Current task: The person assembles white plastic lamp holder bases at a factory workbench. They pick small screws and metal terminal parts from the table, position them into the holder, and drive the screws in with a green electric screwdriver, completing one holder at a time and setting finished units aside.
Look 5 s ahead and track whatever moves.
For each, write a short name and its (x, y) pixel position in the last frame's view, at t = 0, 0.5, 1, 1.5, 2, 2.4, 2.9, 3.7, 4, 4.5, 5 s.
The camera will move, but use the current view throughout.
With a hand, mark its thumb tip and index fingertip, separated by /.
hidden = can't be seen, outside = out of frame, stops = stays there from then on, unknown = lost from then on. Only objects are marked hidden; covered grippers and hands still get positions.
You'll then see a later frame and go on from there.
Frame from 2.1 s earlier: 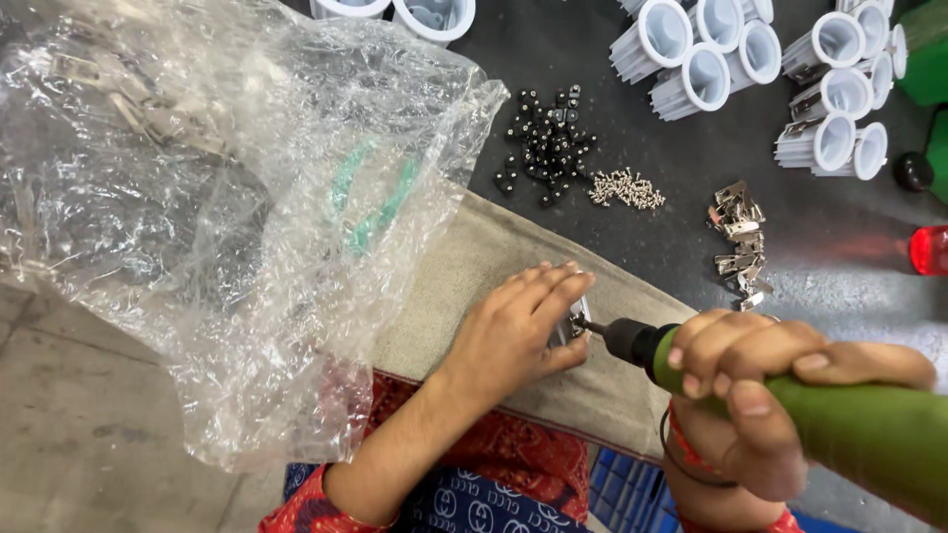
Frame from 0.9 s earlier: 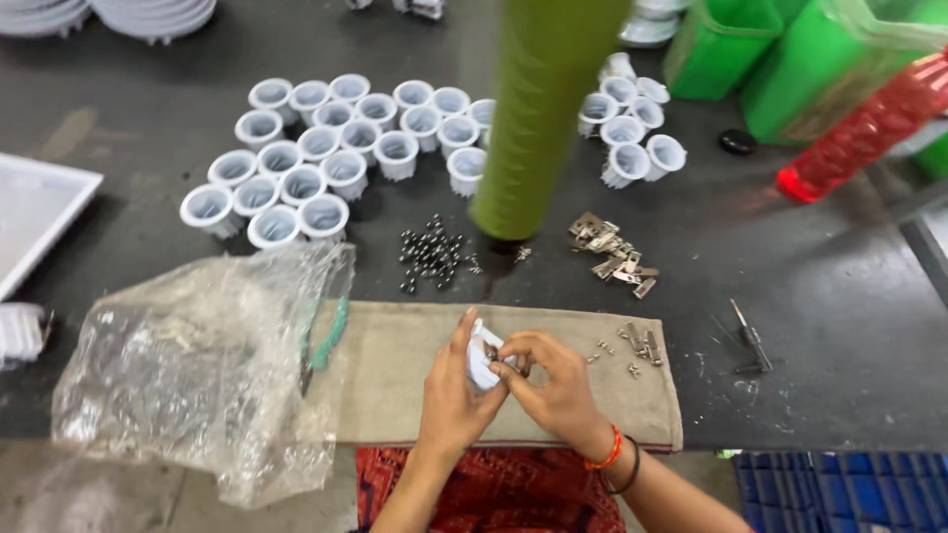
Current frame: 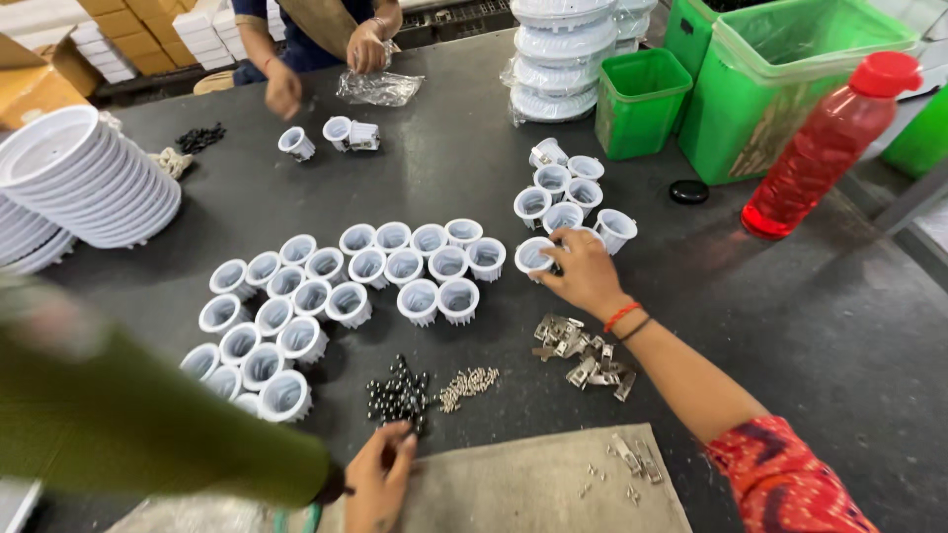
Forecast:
white lamp holder with metal clips: (536, 258) (536, 266) (546, 264) (470, 189) (459, 182) (459, 182) (459, 182) (459, 182) (459, 182) (459, 182) hidden
white plastic lamp holder: (419, 302) (419, 302) (419, 302) (419, 302) (419, 302) (419, 302) (419, 302) (419, 302) (432, 298) (380, 343) (335, 380)
bunch of white lamp holders: (552, 201) (552, 201) (544, 200) (489, 157) (476, 157) (476, 157) (476, 157) (476, 157) (476, 157) (476, 157) hidden
white lamp holder with metal clips: (547, 154) (547, 154) (547, 154) (547, 154) (547, 141) (529, 132) (520, 132) (520, 132) (520, 132) hidden hidden
left hand: (409, 443)/(404, 431) (404, 318)/(398, 303) (541, 287)/(540, 273) (472, 186)/(472, 189) (397, 265)/(390, 242) (231, 357)/(218, 336) outside (414, 318)/(392, 285) (428, 298)/(419, 263) (375, 336)/(381, 314) (359, 497)/(359, 460)
right hand: (537, 276)/(545, 254) (583, 253)/(544, 208) (583, 243)/(533, 216) (497, 186)/(467, 145) (556, 155)/(544, 119) (530, 150)/(525, 127) (537, 221)/(519, 207) (461, 293)/(409, 252) (460, 299)/(412, 269) (407, 327)/(374, 284) (528, 448)/(523, 436)

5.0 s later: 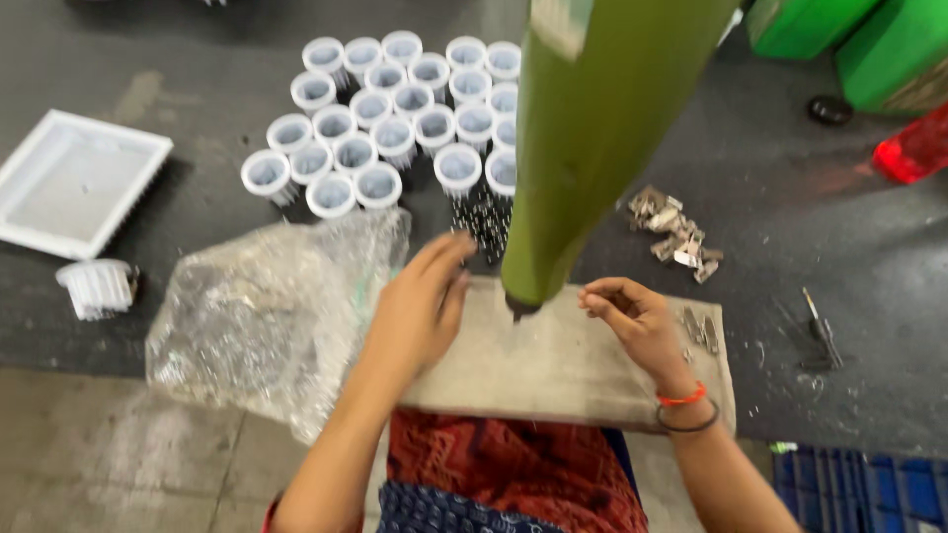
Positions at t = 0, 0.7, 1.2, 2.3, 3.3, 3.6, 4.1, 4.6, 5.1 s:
green electric screwdriver: (592, 133) (592, 133) (661, 185) (656, 260) (676, 263) (685, 266) (679, 277) (676, 277) (670, 276)
white plastic lamp holder: (458, 169) (524, 321) (520, 331) (521, 338) (521, 338) (521, 338) (532, 336) stops
small black screw part: hidden hidden hidden hidden hidden (493, 259) (541, 333) stops
left hand: (453, 284)/(463, 251) (503, 295)/(513, 309) (550, 352)/(518, 303) (462, 267)/(461, 256) (483, 270)/(481, 263) (494, 271)/(494, 262) (538, 345)/(533, 332) (540, 350)/(537, 337) (535, 346)/(532, 330)
right hand: (592, 301)/(588, 291) (720, 242)/(720, 145) (591, 232)/(609, 208) (586, 288)/(606, 270) (623, 280)/(648, 261) (628, 280)/(653, 261) (619, 289)/(643, 271) (609, 290)/(635, 274) (603, 290)/(629, 274)

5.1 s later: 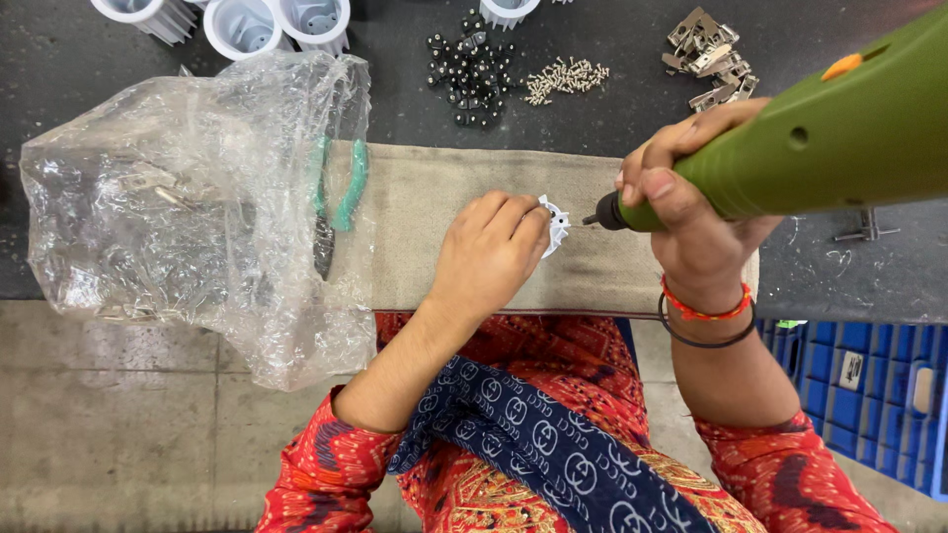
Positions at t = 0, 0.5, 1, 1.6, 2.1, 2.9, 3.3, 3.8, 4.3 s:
green electric screwdriver: (785, 154) (776, 153) (783, 163) (768, 160) (750, 145) (749, 131) (742, 144) (736, 145) (723, 138)
left hand: (543, 233)/(541, 215) (544, 236)/(547, 220) (543, 227)/(543, 209) (545, 238)/(545, 222) (544, 234)/(543, 224) (550, 233)/(547, 214) (566, 247)/(531, 187) stops
right hand: (655, 169)/(694, 145) (651, 167)/(688, 144) (656, 172)/(697, 149) (639, 174)/(683, 150) (622, 160)/(663, 138) (622, 155)/(662, 125) (630, 159)/(664, 130) (633, 157)/(671, 126) (616, 163)/(654, 128)

